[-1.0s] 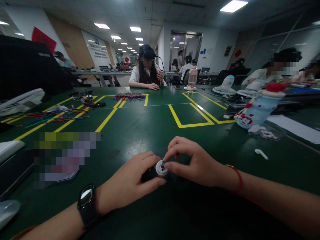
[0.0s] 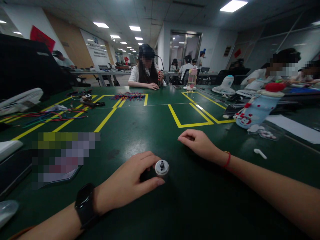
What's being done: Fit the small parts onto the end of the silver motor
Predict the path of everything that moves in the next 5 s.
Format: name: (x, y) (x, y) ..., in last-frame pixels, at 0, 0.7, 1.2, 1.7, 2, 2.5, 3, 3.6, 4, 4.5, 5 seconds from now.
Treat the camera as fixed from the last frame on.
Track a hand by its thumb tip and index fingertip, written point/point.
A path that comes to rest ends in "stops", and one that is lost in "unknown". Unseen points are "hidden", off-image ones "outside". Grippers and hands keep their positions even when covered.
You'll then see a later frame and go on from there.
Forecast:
small dark metal ring: (162, 165) (168, 165) (179, 176) (179, 176) (178, 177) (160, 165) (166, 165) (166, 165) (162, 165) (171, 174) (177, 177)
right hand: (179, 139)/(179, 142) (171, 168)/(167, 165) (182, 174)/(174, 168) (185, 137)/(183, 140) (184, 186)/(178, 175) (162, 170)/(158, 166) (183, 132)/(182, 138) (176, 150)/(176, 152) (166, 168)/(164, 165) (176, 178)/(172, 176) (187, 133)/(182, 137)

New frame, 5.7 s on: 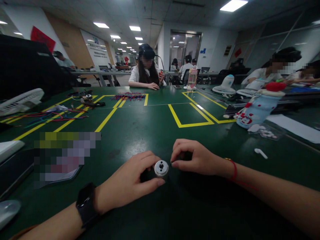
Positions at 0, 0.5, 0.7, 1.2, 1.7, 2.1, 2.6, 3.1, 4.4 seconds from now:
small dark metal ring: (171, 163) (160, 165) (162, 165) (165, 166) (165, 166) (170, 152) (183, 173) (180, 175) (164, 165)
left hand: (164, 180)/(163, 173) (162, 182)/(160, 174) (163, 181)/(163, 173) (169, 180)/(169, 172) (167, 181)/(167, 171) (166, 182)/(165, 172) (174, 178)/(173, 172) (167, 181)/(167, 173) (166, 181)/(165, 173)
right hand: (173, 167)/(172, 165) (162, 168)/(161, 165) (165, 168)/(162, 163) (185, 132)/(184, 136) (174, 149)/(173, 145) (172, 155)/(171, 153) (189, 178)/(183, 173) (184, 138)/(184, 141) (168, 170)/(166, 166)

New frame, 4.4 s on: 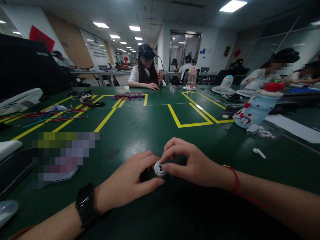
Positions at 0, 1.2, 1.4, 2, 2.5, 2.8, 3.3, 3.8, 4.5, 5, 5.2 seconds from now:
small dark metal ring: (162, 165) (163, 163) (163, 162) (179, 175) (179, 177) (179, 177) (171, 163) (156, 167) (160, 166) (158, 167) (163, 157)
left hand: (163, 180)/(162, 173) (165, 178)/(164, 170) (166, 179)/(163, 172) (171, 180)/(170, 172) (165, 182)/(165, 175) (167, 181)/(167, 174) (166, 180)/(166, 172) (159, 182)/(159, 174) (162, 183)/(162, 174) (161, 184)/(160, 175) (161, 186)/(159, 177)
right hand: (165, 170)/(163, 166) (168, 165)/(164, 157) (165, 166)/(163, 162) (184, 180)/(180, 177) (190, 128)/(187, 132) (187, 134)/(185, 137) (174, 170)/(171, 165) (158, 173)/(154, 169) (182, 134)/(181, 138) (161, 173)/(156, 169) (166, 161)/(165, 158)

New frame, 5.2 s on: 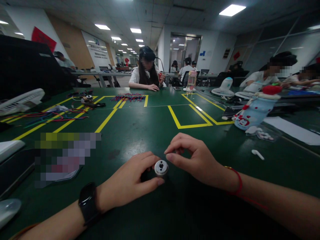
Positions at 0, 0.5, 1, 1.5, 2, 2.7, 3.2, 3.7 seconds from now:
small dark metal ring: (166, 155) (178, 172) (180, 173) (174, 158) (163, 163) (163, 163) (163, 163) (167, 159)
left hand: (163, 181)/(162, 173) (169, 176)/(168, 171) (168, 177)/(168, 171) (169, 176)/(168, 170) (166, 178)/(165, 171) (166, 176)/(166, 168) (165, 178)/(164, 170) (158, 180)/(159, 171)
right hand: (168, 158)/(167, 155) (182, 177)/(175, 171) (190, 130)/(189, 135) (177, 162)/(175, 159) (164, 166)/(161, 163) (181, 136)/(181, 139) (170, 154)/(168, 148) (168, 162)/(167, 160)

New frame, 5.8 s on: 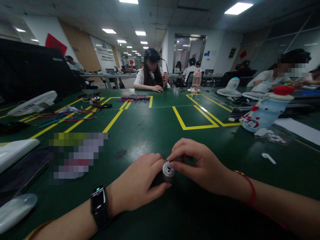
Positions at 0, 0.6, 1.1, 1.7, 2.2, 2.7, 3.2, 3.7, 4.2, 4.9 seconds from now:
small dark metal ring: (169, 164) (177, 165) (177, 165) (185, 165) (190, 174) (190, 174) (184, 164) (179, 155) (176, 163) (176, 163)
right hand: (172, 167)/(169, 164) (197, 130)/(195, 132) (185, 152)/(183, 154) (188, 167)/(185, 165) (196, 165)/(190, 160) (195, 133)/(194, 137) (191, 169)/(183, 159) (185, 157)/(182, 154) (189, 138)/(188, 140) (191, 166)/(188, 160)

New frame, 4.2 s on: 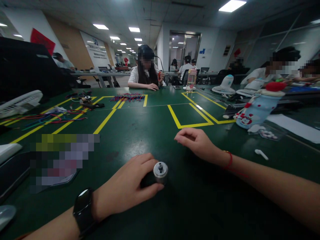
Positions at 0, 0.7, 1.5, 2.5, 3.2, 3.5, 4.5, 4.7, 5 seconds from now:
small dark metal ring: (161, 167) (161, 167) (174, 168) (180, 180) (164, 168) (167, 169) (163, 167) (171, 153) (175, 177)
left hand: (161, 185)/(161, 177) (162, 186)/(163, 176) (164, 185)/(163, 177) (167, 186)/(167, 176) (168, 185)/(167, 177) (168, 185)/(169, 173) (166, 186)/(163, 179) (167, 186)/(166, 177) (165, 183)/(166, 175)
right hand: (176, 138)/(176, 141) (178, 172)/(175, 164) (177, 171)/(175, 169) (185, 147)/(183, 145) (169, 174)/(164, 165) (187, 130)/(185, 133) (167, 171)/(164, 165) (175, 158)/(173, 157) (180, 179)/(177, 176)

